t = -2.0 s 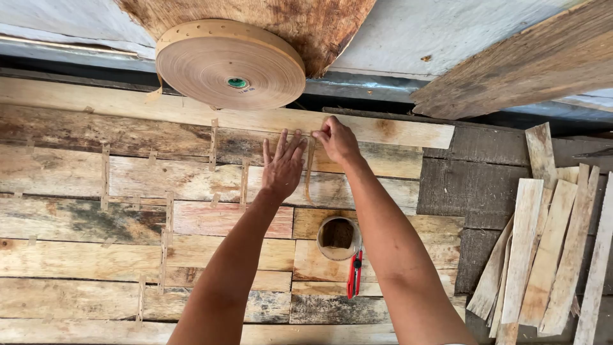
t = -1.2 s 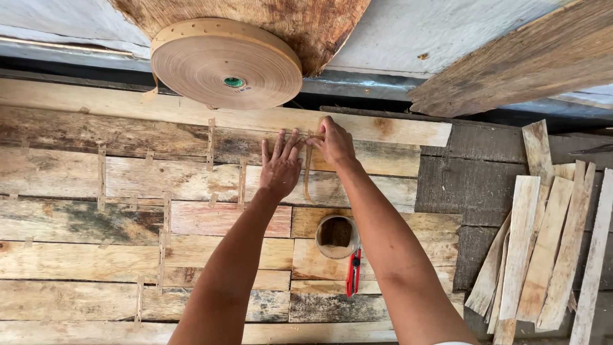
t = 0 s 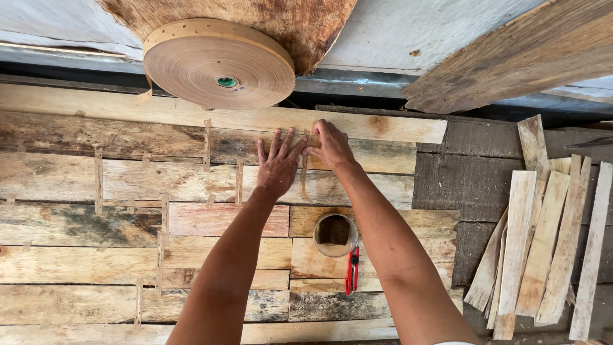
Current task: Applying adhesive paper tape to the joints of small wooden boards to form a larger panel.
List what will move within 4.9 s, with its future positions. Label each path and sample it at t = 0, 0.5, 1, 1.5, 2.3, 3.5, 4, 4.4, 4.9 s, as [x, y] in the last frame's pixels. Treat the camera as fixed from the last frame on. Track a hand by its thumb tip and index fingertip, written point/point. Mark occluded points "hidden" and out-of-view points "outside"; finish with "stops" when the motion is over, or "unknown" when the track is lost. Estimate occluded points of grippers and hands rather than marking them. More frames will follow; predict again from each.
right hand: [304, 152]/[318, 132] [303, 159]/[316, 133] [302, 169]/[313, 135] [304, 178]/[312, 135] [305, 175]/[316, 140] [314, 112]/[320, 96] [310, 104]/[320, 89] [325, 105]/[329, 101] [305, 126]/[322, 130]

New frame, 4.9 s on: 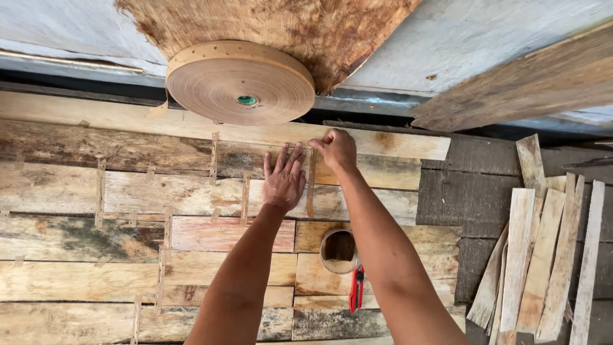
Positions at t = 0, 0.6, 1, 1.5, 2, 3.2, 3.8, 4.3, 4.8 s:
left hand: [303, 173]/[302, 152] [301, 174]/[301, 153] [301, 173]/[302, 151] [300, 170]/[300, 149] [299, 170]/[300, 149] [298, 187]/[291, 199] [308, 199]/[306, 210] [313, 199]/[307, 205] [319, 205]/[313, 209]
right hand: [309, 143]/[325, 147] [308, 150]/[325, 146] [307, 159]/[327, 144] [306, 169]/[327, 164] [306, 183]/[325, 161] [305, 181]/[324, 161] [300, 188]/[321, 185] [300, 187]/[322, 181] [300, 187]/[323, 180]

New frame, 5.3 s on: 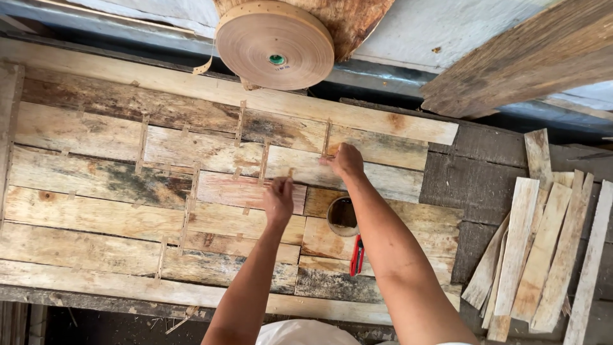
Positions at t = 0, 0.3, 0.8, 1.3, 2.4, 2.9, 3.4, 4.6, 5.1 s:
strip of brown paper tape: [290, 174] [281, 185] [286, 188] [288, 190] [342, 221] [343, 220] [342, 218] [340, 213] [339, 213]
left hand: [289, 180]/[290, 183] [281, 186]/[281, 187] [290, 199]/[288, 197] [290, 197]/[290, 194] [334, 222]/[332, 221] [333, 224]/[330, 220] [331, 216]/[329, 217] [331, 216]/[329, 210] [335, 223]/[332, 213]
right hand: [317, 162]/[337, 157] [317, 163]/[338, 159] [319, 160]/[338, 156] [333, 161]/[335, 159] [347, 219]/[351, 221] [353, 219]/[356, 220] [349, 219]/[359, 213] [337, 212]/[359, 205] [340, 208]/[357, 206]

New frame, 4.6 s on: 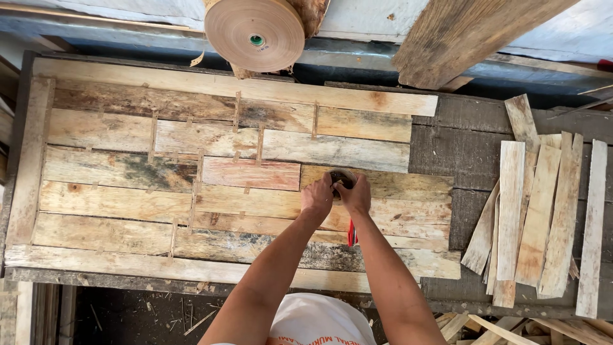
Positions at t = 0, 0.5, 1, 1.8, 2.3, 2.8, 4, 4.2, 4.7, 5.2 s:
strip of brown paper tape: [336, 185] [335, 186] [303, 178] [279, 108] [280, 105] [280, 103] [281, 107] [283, 110] [277, 109] hidden
left hand: [328, 188]/[325, 183] [332, 194]/[328, 185] [304, 177]/[304, 176] [278, 116]/[277, 122] [280, 107]/[279, 116] [279, 108]/[279, 116] [283, 109]/[280, 117] [289, 112]/[284, 118] [283, 118]/[280, 116] [283, 119]/[280, 116]
right hand: [334, 185]/[354, 178] [336, 181]/[353, 179] [345, 172]/[358, 174] [288, 106]/[291, 101] [282, 96]/[290, 95] [278, 93]/[288, 97] [278, 107]/[292, 101] [278, 107]/[293, 99] [282, 96]/[294, 99] [278, 101]/[295, 101]

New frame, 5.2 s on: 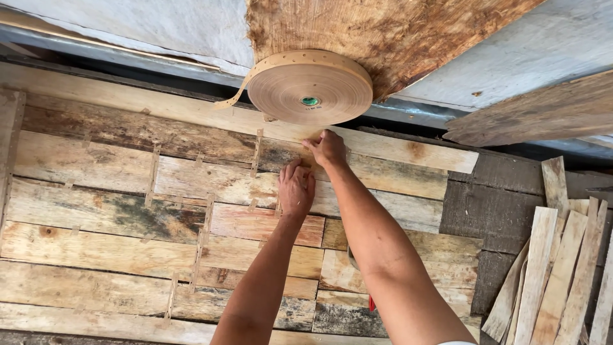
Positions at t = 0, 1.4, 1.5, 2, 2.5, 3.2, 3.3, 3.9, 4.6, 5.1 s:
strip of brown paper tape: hidden [304, 200] [308, 203] [315, 204] [315, 186] [315, 183] [315, 183] [315, 178] [315, 183] [296, 195]
left hand: [312, 175]/[308, 170] [301, 206]/[301, 204] [302, 209]/[303, 207] [311, 207]/[304, 204] [312, 190]/[307, 193] [312, 190]/[307, 193] [312, 190]/[307, 192] [312, 186]/[307, 191] [319, 189]/[316, 183] [297, 197]/[291, 192]
right hand: [301, 143]/[319, 144] [308, 200]/[310, 199] [311, 204]/[313, 203] [322, 201]/[325, 201] [317, 181]/[319, 181] [316, 174]/[324, 170] [317, 174]/[326, 173] [309, 181]/[327, 173] [324, 168]/[324, 170] [308, 183]/[325, 170]

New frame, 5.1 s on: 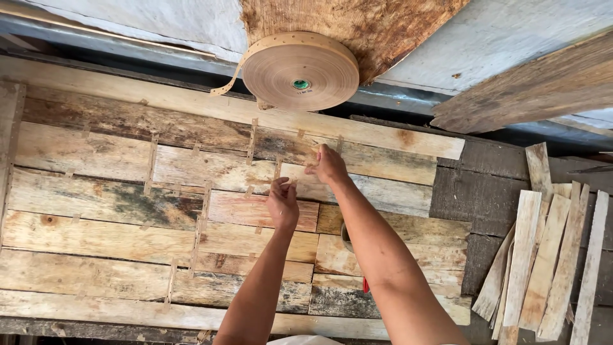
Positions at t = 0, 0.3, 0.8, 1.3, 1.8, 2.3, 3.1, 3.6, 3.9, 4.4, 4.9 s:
strip of brown paper tape: [292, 183] [293, 187] [303, 212] [333, 237] [343, 247] [336, 241] [331, 242] [334, 244] hidden hidden hidden
left hand: [293, 184]/[288, 181] [295, 187]/[291, 184] [305, 212]/[305, 210] [331, 239]/[331, 235] [340, 246]/[339, 244] [333, 243]/[331, 239] [327, 240]/[325, 238] [330, 244]/[328, 240] [355, 224]/[354, 219] [380, 183]/[377, 165] [372, 167]/[371, 143]
right hand: [304, 172]/[320, 159] [306, 168]/[320, 159] [311, 174]/[315, 171] [335, 245]/[338, 242] [348, 252]/[350, 251] [350, 231]/[353, 231] [341, 240]/[349, 237] [356, 232]/[357, 231] [380, 220]/[380, 218] [404, 179]/[401, 180] [411, 169]/[409, 169]

